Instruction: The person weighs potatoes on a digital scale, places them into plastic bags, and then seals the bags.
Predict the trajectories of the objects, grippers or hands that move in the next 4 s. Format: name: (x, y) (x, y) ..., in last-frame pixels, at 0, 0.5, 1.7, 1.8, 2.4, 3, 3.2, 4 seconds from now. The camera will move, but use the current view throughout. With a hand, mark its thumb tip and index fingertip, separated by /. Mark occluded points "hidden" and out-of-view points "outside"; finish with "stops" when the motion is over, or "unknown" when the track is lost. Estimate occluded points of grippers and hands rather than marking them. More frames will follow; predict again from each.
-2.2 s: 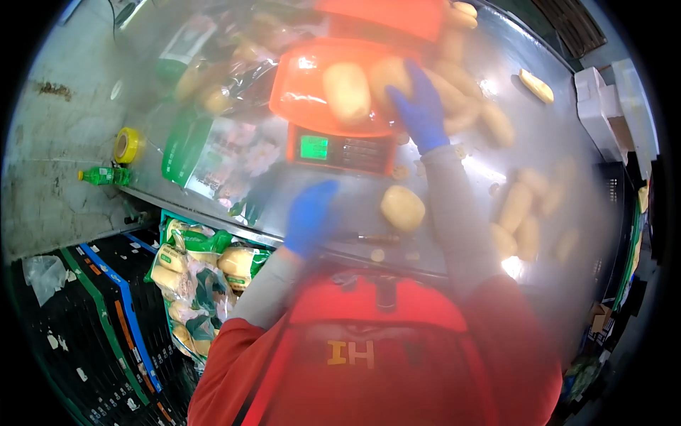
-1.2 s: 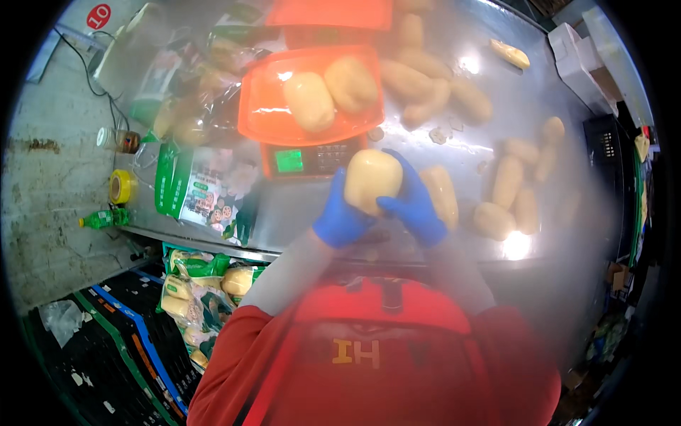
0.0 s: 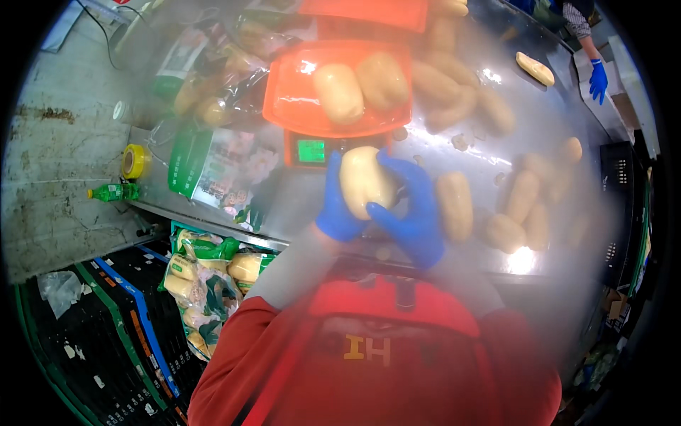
short stubby peeled potato: (367, 182) (365, 189) (362, 207) stops
pale oblong peeled potato: (338, 93) (338, 93) (327, 81) (329, 80) (274, 163) (293, 186) (296, 213) (300, 161)
clear plastic bag with green print: (219, 171) (219, 171) (212, 163) (212, 163) (223, 173) (230, 169) (237, 169) (313, 170)
left hand: (332, 155)/(385, 150) (332, 163)/(375, 161) (261, 203)/(256, 204) (260, 203)/(255, 206) (276, 200)/(269, 200) (271, 200)/(267, 204) (284, 198)/(278, 205) (381, 242)/(374, 244)
right hand: (374, 206)/(391, 165) (384, 168)/(384, 165) (330, 104)/(349, 74) (332, 102)/(350, 75) (297, 178)/(291, 155) (295, 205)/(305, 162) (296, 224)/(290, 188) (319, 203)/(312, 188)

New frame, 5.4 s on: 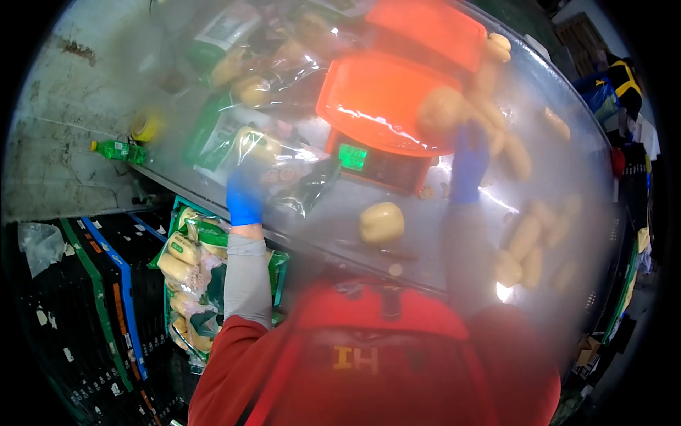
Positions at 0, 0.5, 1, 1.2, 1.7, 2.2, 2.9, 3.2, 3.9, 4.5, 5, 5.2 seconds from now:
pale oblong peeled potato: (256, 147) (259, 146) (259, 146) (261, 149) (252, 150) (245, 157) (246, 152) (244, 159) (238, 157) stops
plump oval peeled potato: (441, 112) (404, 128) (429, 106) (423, 107) (423, 107) (423, 107) (423, 107) (423, 107) (423, 107) (427, 105) (326, 185) (283, 169)
left hand: (246, 171)/(253, 160) (243, 172)/(249, 169) (245, 173)/(253, 169) (247, 178)/(255, 176) (251, 180)/(256, 181) (262, 187)/(264, 180) (262, 181)/(270, 173) (271, 190)/(277, 184) (274, 190)/(279, 183) (261, 183)/(270, 176) (270, 184)/(273, 177) (280, 192)/(289, 188)
right hand: (459, 127)/(460, 123) (409, 140)/(424, 107) (438, 105)/(450, 89) (394, 161)/(396, 144) (294, 147)/(285, 150) (264, 132)/(255, 138) (263, 166)/(256, 173) (268, 181)/(266, 173) (286, 187)/(290, 182) (428, 118)/(446, 99) (329, 185)/(332, 168) (302, 186)/(297, 178)

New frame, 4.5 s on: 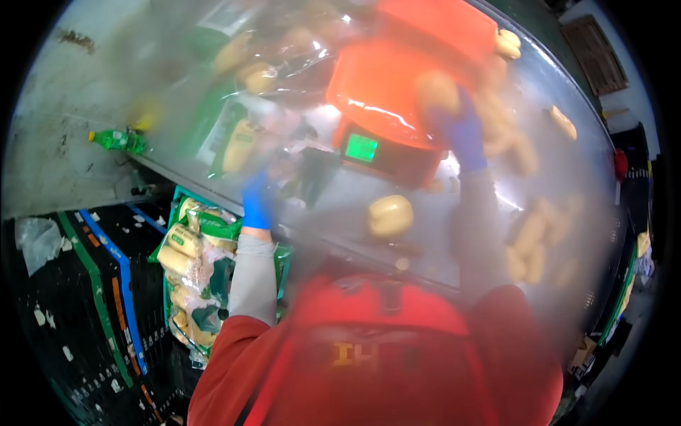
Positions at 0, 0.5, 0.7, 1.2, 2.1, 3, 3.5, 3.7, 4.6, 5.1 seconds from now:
pale oblong peeled potato: (240, 146) (238, 147) (239, 149) (234, 157) (240, 156) (244, 154) (238, 157) (212, 174) hidden hidden
plump oval peeled potato: (437, 97) (333, 178) (288, 161) (261, 171) (278, 168) (276, 162) (267, 165) (226, 158) hidden hidden
clear plastic bag with green print: (277, 158) (269, 158) (267, 160) (260, 167) (268, 165) (273, 165) (264, 166) (238, 175) (171, 336) (188, 349)
left hand: (264, 176)/(273, 168) (273, 176)/(276, 169) (284, 184)/(293, 181) (286, 200)/(295, 203) (300, 200)/(308, 203) (306, 201)/(314, 204) (294, 190)/(302, 190) (249, 197)/(251, 185) (173, 342)/(167, 331) (211, 337)/(216, 334)
right hand: (438, 110)/(455, 92) (337, 178)/(338, 160) (307, 179)/(302, 170) (286, 193)/(293, 185) (289, 184)/(283, 168) (299, 187)/(288, 175) (309, 181)/(300, 172) (342, 160)/(338, 137) (258, 297)/(239, 280) (234, 332)/(193, 330)

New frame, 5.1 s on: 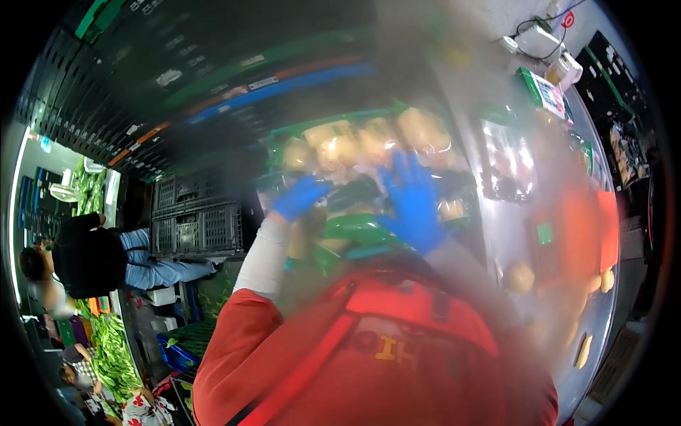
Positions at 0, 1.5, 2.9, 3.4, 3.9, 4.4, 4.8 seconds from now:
short stubby peeled potato: (518, 278) (518, 278) (518, 278) (514, 279) (524, 313) stops
long thick peeled potato: hidden hidden (562, 335) (562, 335) (562, 335) (562, 333) (570, 356)
medium oval peeled potato: hidden hidden (495, 384) (511, 376) (545, 353) stops
slender peeled potato: hidden hidden (533, 378) (533, 378) (555, 364) (551, 360) (551, 360)
left hand: (328, 188)/(331, 193) (276, 191)/(273, 191) (510, 242)/(519, 232) (496, 286)/(520, 264) (508, 317)/(531, 306) (512, 319)/(535, 305) (556, 299)/(551, 302)
right hand: (384, 212)/(385, 166) (362, 195)/(368, 157) (498, 407)/(498, 418) (507, 379)/(502, 397) (551, 340)/(565, 350) (555, 331)/(566, 335) (563, 356)/(570, 354)

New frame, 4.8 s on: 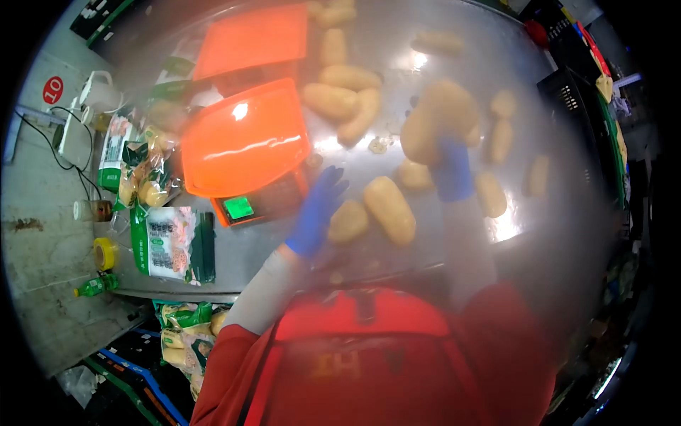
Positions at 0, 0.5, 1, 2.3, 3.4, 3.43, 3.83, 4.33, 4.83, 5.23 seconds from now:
long thick peeled potato: (438, 121) (355, 249) (298, 238) (233, 116) (239, 121) (239, 121) (239, 121) (239, 121) (239, 121) (230, 122)
left hand: (326, 186)/(337, 172) (308, 211)/(346, 200) (332, 248)/(328, 220) (274, 235)/(293, 226) (194, 156)/(188, 135) (194, 155)/(192, 136) (193, 127)/(182, 108) (183, 124)/(177, 107) (197, 216)/(198, 205) (240, 243)/(239, 232)
right hand: (433, 145)/(434, 116) (328, 263)/(339, 211) (296, 250)/(301, 223) (246, 131)/(228, 93) (330, 152)/(339, 121) (332, 153)/(341, 122) (347, 168)/(357, 139) (351, 180)/(359, 153) (338, 177)/(342, 149) (249, 136)/(241, 89)

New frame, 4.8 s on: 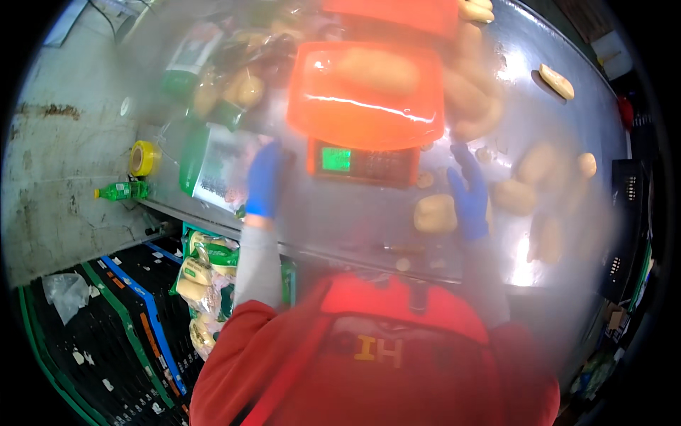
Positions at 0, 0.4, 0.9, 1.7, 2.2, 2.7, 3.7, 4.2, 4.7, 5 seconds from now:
orange digital scale: (365, 114) (365, 114) (365, 114) (378, 113) (485, 183) (514, 225) (357, 130) (366, 119) stops
long thick peeled potato: (378, 70) (366, 68) (498, 160) (492, 172) stops
small oblong peeled potato: (547, 239) (547, 239) (547, 239) (547, 239) (547, 239) (547, 239) (547, 239) (548, 235) (538, 224) (527, 219)
left hand: (276, 151)/(278, 139) (313, 194)/(314, 182) (295, 172)/(295, 158) (310, 119)/(312, 110) (431, 241)/(470, 207) (463, 264)/(490, 274) (281, 146)/(288, 134) (284, 130)/(295, 121) (279, 132)/(264, 114) (320, 156)/(305, 130)
right hand: (450, 171)/(462, 145) (374, 90)/(382, 40) (488, 179)/(512, 146) (461, 121)/(446, 110) (487, 156)/(461, 131) (515, 156)/(487, 125) (442, 170)/(441, 150) (547, 241)/(562, 238) (528, 234)/(552, 224) (536, 212)/(554, 201)

